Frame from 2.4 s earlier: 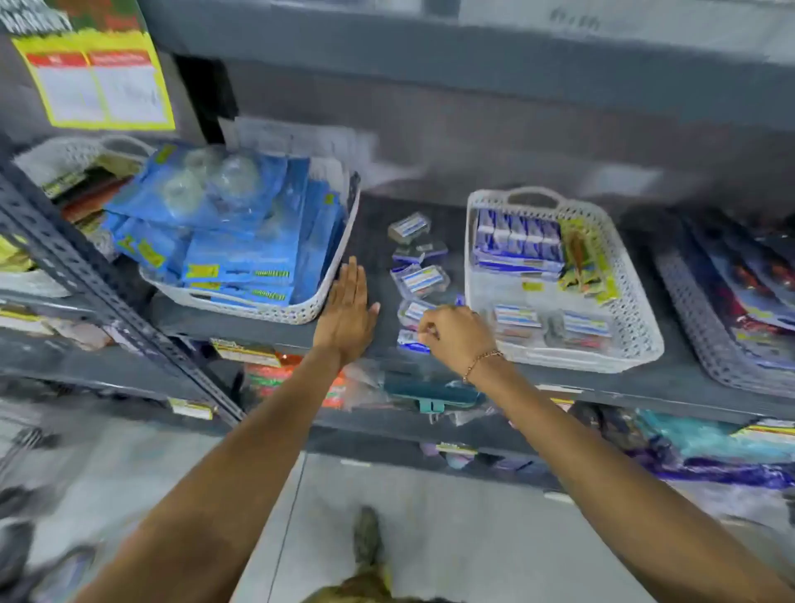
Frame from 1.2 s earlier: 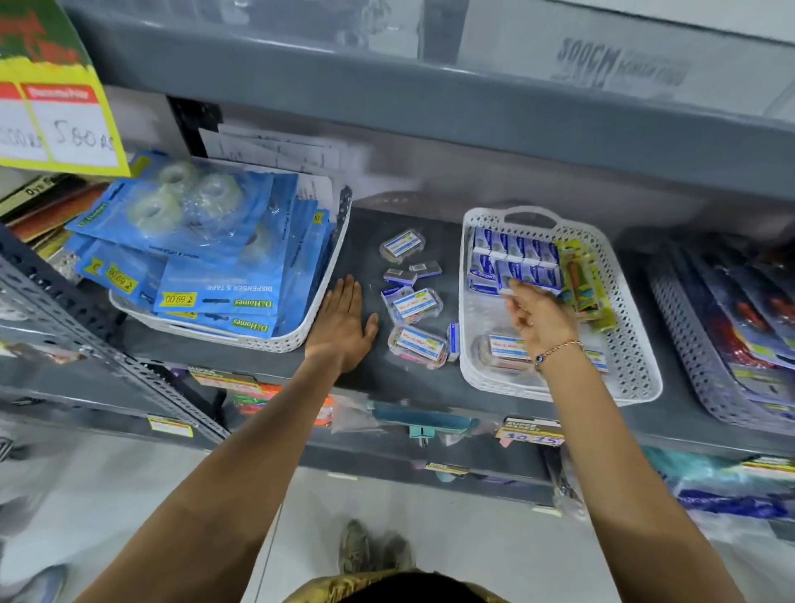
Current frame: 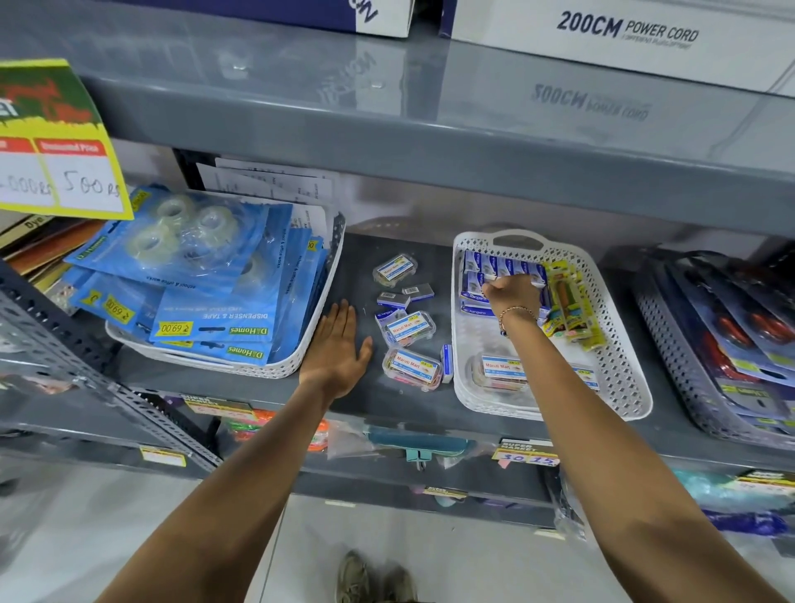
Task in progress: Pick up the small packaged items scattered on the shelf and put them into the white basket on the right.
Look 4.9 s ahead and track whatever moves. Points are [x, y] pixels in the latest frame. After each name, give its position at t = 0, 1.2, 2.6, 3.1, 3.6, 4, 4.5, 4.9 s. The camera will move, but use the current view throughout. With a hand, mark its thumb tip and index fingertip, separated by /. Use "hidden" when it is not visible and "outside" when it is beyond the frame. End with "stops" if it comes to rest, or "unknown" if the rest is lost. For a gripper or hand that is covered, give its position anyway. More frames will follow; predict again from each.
small blue and white box: [447, 362] hidden [511, 294] [492, 288] hidden hidden hidden hidden
small blue and white box: [393, 300] [393, 300] [393, 300] [393, 300] [393, 300] [391, 298] [421, 276] [524, 288]
right hand: [485, 285]/[492, 297] [440, 377]/[441, 343] [511, 287]/[522, 283] [498, 274]/[506, 285] [462, 262]/[460, 273] [396, 305]/[397, 292] [440, 279]/[428, 282] [510, 289]/[525, 281]

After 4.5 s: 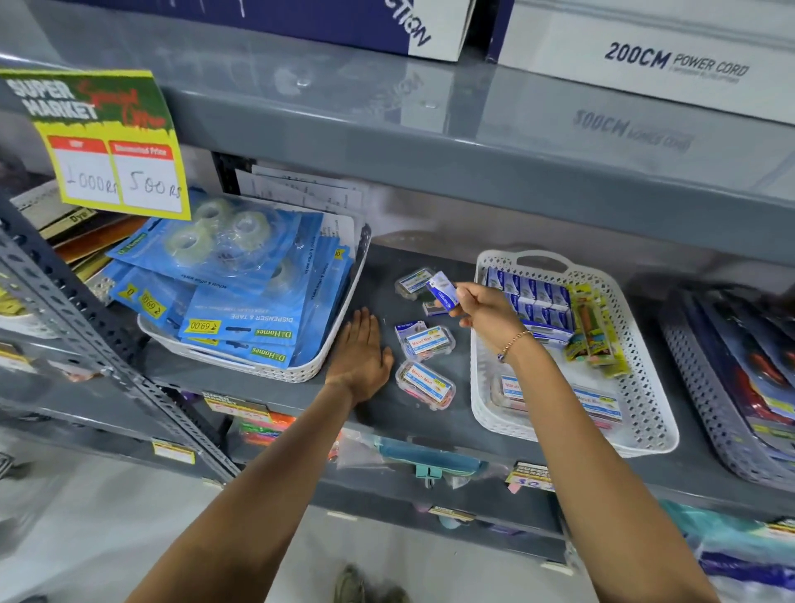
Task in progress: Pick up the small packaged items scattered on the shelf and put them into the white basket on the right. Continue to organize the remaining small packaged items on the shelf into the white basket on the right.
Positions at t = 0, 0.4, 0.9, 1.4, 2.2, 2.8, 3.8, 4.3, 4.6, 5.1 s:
small blue and white box: [443, 291] [548, 309] hidden hidden hidden hidden hidden hidden hidden hidden
small blue and white box: [409, 328] [409, 328] [409, 328] [409, 328] [419, 291] [544, 316] hidden hidden hidden hidden
small blue and white box: [434, 307] [434, 307] [434, 307] [434, 307] [434, 307] [434, 307] [428, 307] [480, 309] [544, 323] [581, 314]
right hand: [464, 295]/[451, 297] [533, 309]/[550, 303] [536, 296]/[545, 311] [461, 293]/[457, 292] [417, 284]/[426, 303] [547, 310]/[552, 322] [429, 307]/[431, 296] [487, 307]/[473, 301] [554, 329]/[549, 307] [589, 316]/[591, 307]

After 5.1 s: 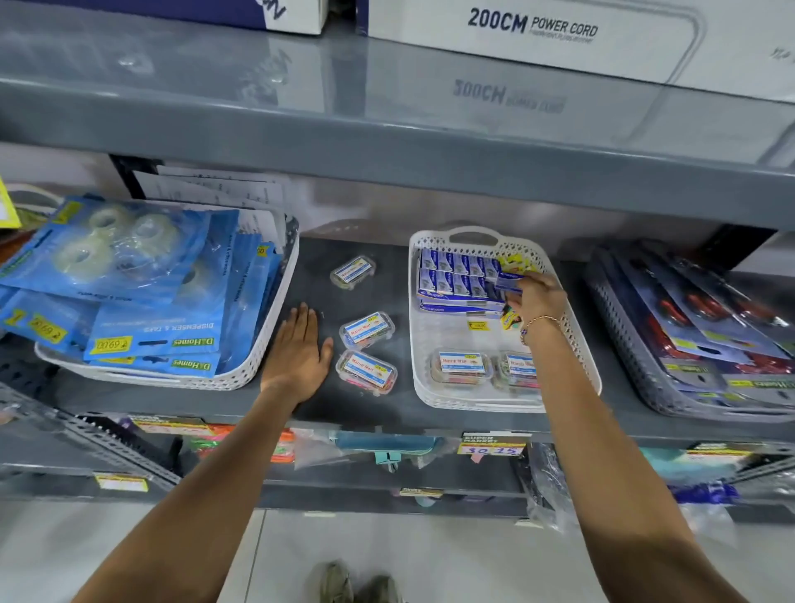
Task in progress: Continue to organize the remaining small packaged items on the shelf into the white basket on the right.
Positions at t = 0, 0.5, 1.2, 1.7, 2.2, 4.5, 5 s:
right hand: [516, 284]/[517, 276] [495, 282]/[503, 290] [489, 311]/[486, 277] [467, 315]/[465, 275] [451, 314]/[453, 274] unknown

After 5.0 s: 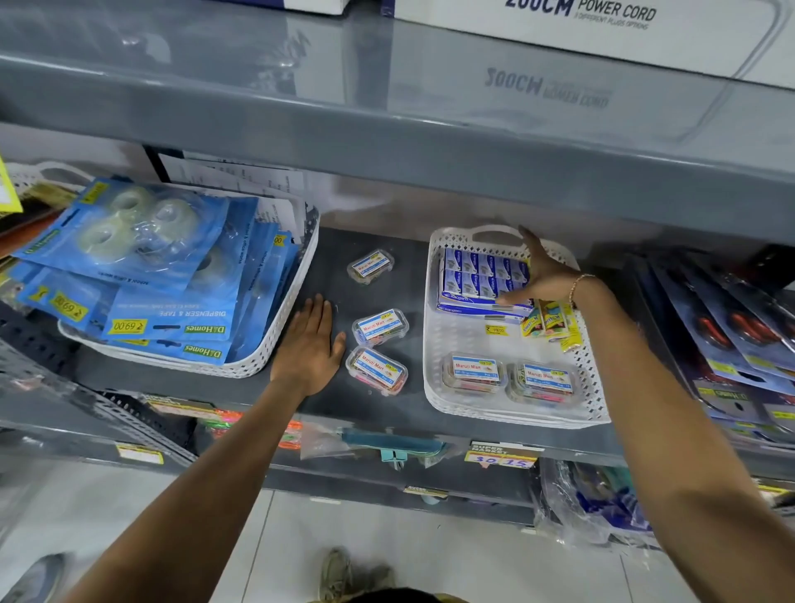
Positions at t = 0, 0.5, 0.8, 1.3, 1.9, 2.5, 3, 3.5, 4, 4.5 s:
clear plastic case with label: [376, 370] [372, 369] [369, 363] [373, 314] [375, 319] [378, 311] [475, 316] [472, 329] stops
clear plastic case with label: [380, 327] [380, 327] [380, 327] [370, 336] [370, 336] [371, 328] [469, 331] [465, 341] hidden hidden
right hand: [499, 305]/[521, 230] [376, 353]/[377, 334] [360, 384]/[381, 342] [378, 334]/[367, 304] [375, 348]/[362, 315] [381, 341]/[373, 303] [468, 348]/[468, 312] [471, 352]/[461, 319] [405, 263]/[398, 254] [386, 285]/[372, 259]

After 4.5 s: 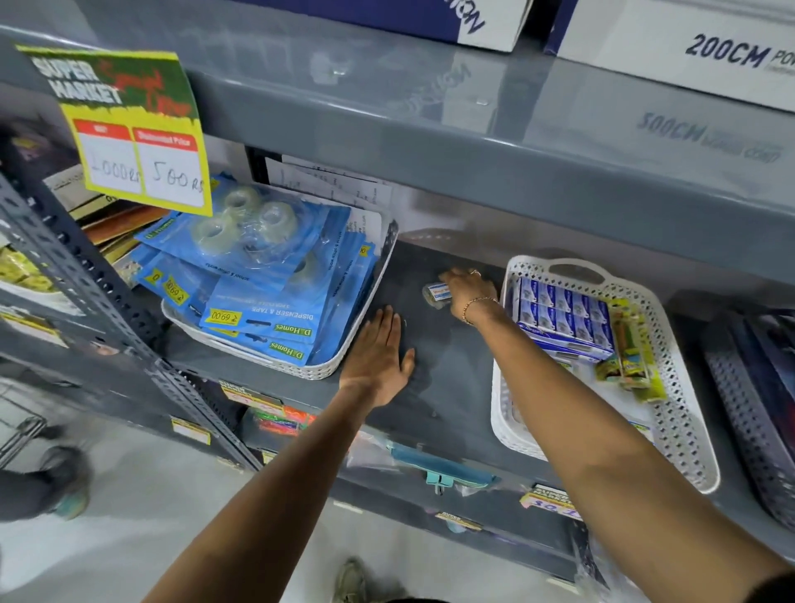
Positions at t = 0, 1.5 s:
clear plastic case with label: [440, 293] [603, 388]
right hand: [457, 306]/[444, 278] [620, 411]/[598, 377]

